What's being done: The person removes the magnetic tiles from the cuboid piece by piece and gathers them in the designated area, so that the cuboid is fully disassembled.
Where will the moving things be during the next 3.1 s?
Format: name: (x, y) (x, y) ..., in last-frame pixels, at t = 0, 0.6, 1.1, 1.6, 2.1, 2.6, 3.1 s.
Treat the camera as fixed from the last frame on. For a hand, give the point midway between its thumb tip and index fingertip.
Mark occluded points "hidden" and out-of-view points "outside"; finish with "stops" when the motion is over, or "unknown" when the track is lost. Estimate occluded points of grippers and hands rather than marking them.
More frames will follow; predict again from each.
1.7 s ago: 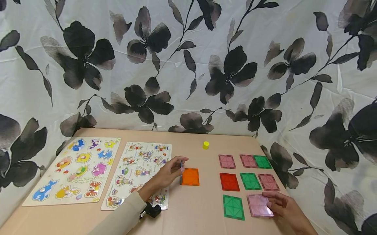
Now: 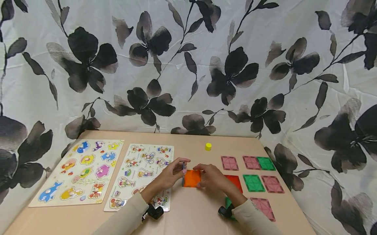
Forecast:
orange square magnetic tile: (192, 178) (194, 182) (196, 187) (199, 188) (210, 184) (251, 189) (281, 204)
light blue square magnetic tile: (184, 174) (184, 174) (180, 176) (179, 187) (183, 190) (196, 198) (202, 203)
left hand: (187, 167) (187, 167) (182, 170) (180, 189) (184, 192) (196, 200) (203, 207)
right hand: (194, 179) (196, 183) (199, 187) (202, 187) (214, 184) (258, 191) (288, 205)

